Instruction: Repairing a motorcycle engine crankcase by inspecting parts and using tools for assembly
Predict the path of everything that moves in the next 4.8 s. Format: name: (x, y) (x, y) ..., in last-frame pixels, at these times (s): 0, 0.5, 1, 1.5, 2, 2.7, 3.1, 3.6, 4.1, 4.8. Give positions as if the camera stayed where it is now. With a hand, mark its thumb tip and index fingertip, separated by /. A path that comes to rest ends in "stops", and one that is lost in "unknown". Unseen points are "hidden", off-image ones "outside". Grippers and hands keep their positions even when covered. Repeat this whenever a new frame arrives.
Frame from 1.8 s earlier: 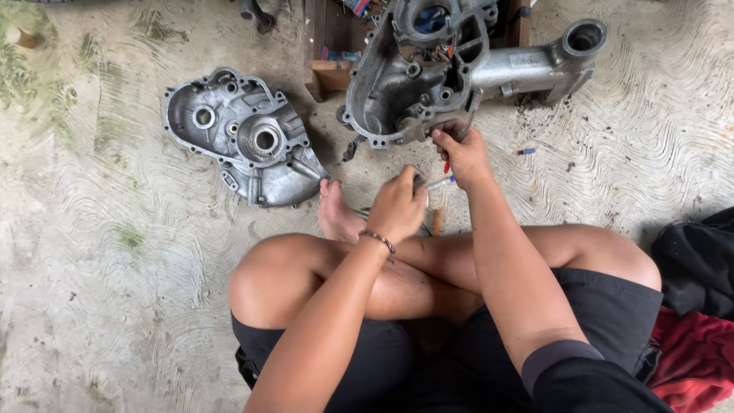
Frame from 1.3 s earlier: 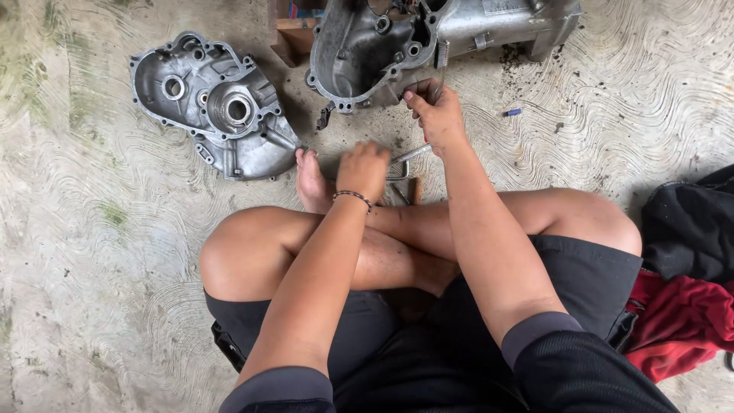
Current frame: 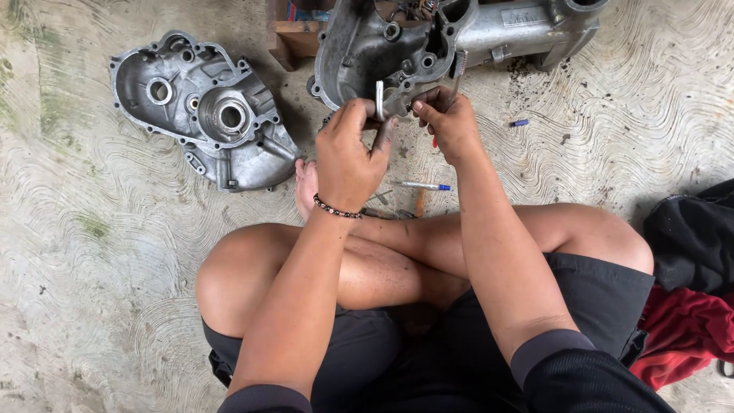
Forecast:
L-shaped steel hex key: (380, 101) (405, 94) (409, 90) (410, 92) (410, 87) (416, 76) stops
small red-handled brush: (453, 89) (453, 90) (453, 89) (451, 88) (452, 88) (449, 87) (450, 91) (448, 89) (448, 88) (441, 100)
left hand: (390, 118)/(380, 119) (402, 106)/(392, 104) (414, 102)/(393, 102) (411, 100)/(396, 95) (413, 96)/(395, 95) (409, 90)/(396, 83) (407, 105)/(394, 82) (406, 99)/(394, 80) (405, 95)/(396, 85) (409, 90)/(395, 83)
right hand: (413, 105)/(418, 105) (413, 105)/(416, 105) (413, 103)/(412, 105) (412, 102)/(414, 110) (413, 102)/(419, 108) (410, 100)/(420, 113) (413, 103)/(413, 105) (411, 99)/(422, 115) (412, 98)/(418, 112) (421, 93)/(412, 121)

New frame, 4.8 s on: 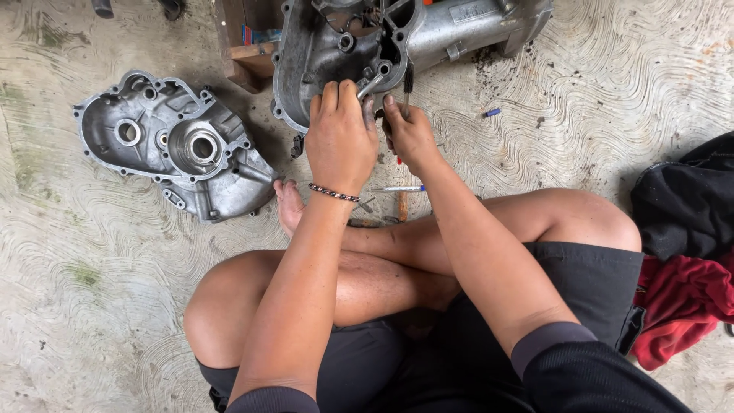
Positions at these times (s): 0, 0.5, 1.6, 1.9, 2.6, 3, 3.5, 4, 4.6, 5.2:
L-shaped steel hex key: (369, 86) (366, 94) (370, 90) (373, 87) (334, 75) (336, 128) (418, 137) (402, 149) (400, 145) (399, 152)
small red-handled brush: (406, 103) (406, 100) (403, 98) (405, 96) (407, 100) (450, 159) stops
left hand: (368, 101)/(352, 96) (367, 106)/(352, 104) (362, 118)/(354, 98) (366, 121)/(357, 96) (364, 95)/(333, 90) (361, 135)/(352, 147) (286, 143)/(275, 145) (318, 132)/(289, 104) (319, 137)/(296, 102) (322, 134)/(298, 99)
right hand: (386, 98)/(381, 128) (377, 108)/(375, 111) (376, 102)/(381, 115) (379, 100)/(384, 114) (386, 106)/(395, 111) (377, 200)/(386, 160) (422, 172)/(419, 168) (412, 178)/(416, 173) (408, 177)/(411, 180) (415, 174)/(405, 193)

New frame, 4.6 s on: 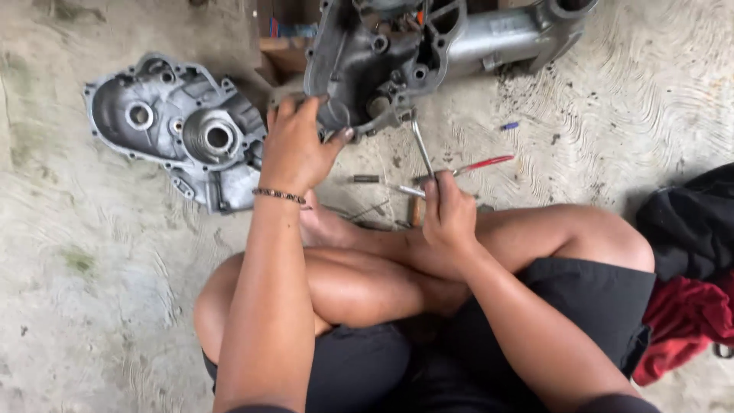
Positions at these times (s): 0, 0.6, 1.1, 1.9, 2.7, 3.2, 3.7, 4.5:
left hand: (347, 137)/(326, 100) (350, 135)/(328, 97) (358, 102)/(324, 71) (277, 279)/(209, 278) (311, 117)/(272, 70) (339, 111)/(316, 77) (351, 114)/(330, 85) (350, 119)/(332, 85)
right hand: (429, 184)/(430, 187) (435, 182)/(423, 200) (429, 181)/(428, 206) (429, 178)/(417, 188) (437, 175)/(427, 185) (435, 182)/(428, 195) (432, 179)/(429, 200) (427, 182)/(426, 205)

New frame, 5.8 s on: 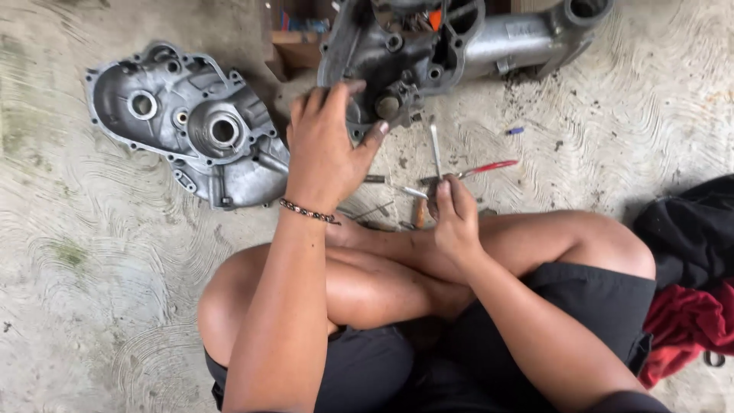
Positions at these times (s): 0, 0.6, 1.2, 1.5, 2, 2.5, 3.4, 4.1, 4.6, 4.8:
L-shaped steel hex key: (437, 153) (417, 185) (391, 140) (388, 134) (392, 139) (383, 139) (425, 156) (426, 143) (419, 145) (419, 148)
left hand: (383, 125)/(361, 91) (390, 151)/(404, 155) (382, 118)/(397, 102) (382, 117)/(393, 107) (390, 125)/(392, 120) (374, 138)/(380, 123) (413, 158)/(412, 131) (429, 142)/(421, 127) stops
right hand: (443, 183)/(443, 203) (447, 193)/(410, 224) (412, 119)/(415, 124) (411, 126)/(416, 124) (415, 121)/(420, 131) (413, 125)/(416, 123) (421, 119)/(420, 118) (423, 121)/(425, 116) (425, 120)/(425, 120) (425, 120)/(425, 124)

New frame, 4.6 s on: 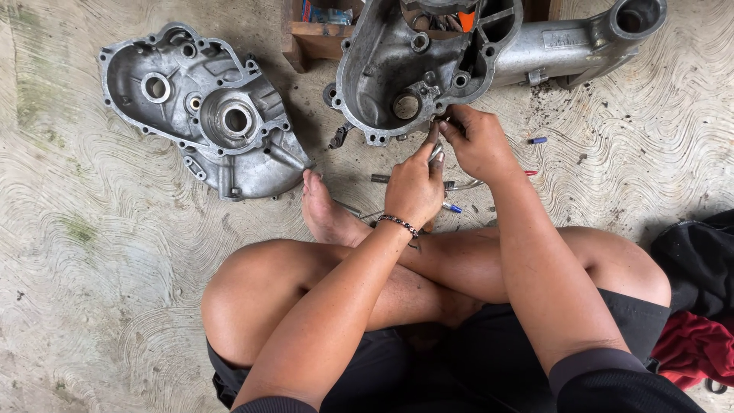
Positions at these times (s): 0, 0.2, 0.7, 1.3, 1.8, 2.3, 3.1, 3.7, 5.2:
L-shaped steel hex key: (436, 151) (435, 154) (432, 155) (444, 174) (450, 188) (446, 181) (440, 159) (457, 153) (454, 149)
left hand: (439, 151)/(438, 140) (441, 152)/(442, 136) (436, 156)/(438, 128) (436, 183)/(441, 178) (437, 196)/(437, 200) (428, 165)/(436, 173) (397, 109)/(381, 82) stops
right hand: (444, 123)/(443, 124) (444, 124)/(443, 127) (444, 121)/(444, 129) (444, 113)/(440, 139) (435, 116)/(436, 133) (458, 205)/(449, 205) (450, 185)/(453, 184) (463, 180)/(462, 182) (461, 176)/(465, 176)

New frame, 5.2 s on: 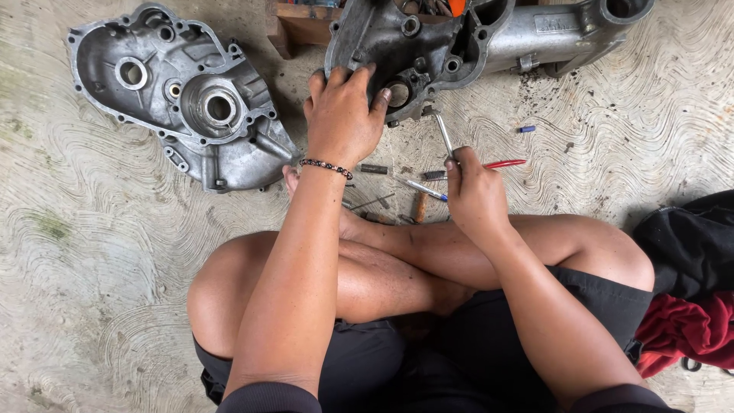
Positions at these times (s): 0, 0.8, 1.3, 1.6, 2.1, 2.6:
right hand: (452, 164)/(456, 164) (452, 163)/(457, 163) (454, 164)/(457, 167) (466, 159)/(458, 174) (458, 150)/(448, 166) (456, 153)/(448, 167)

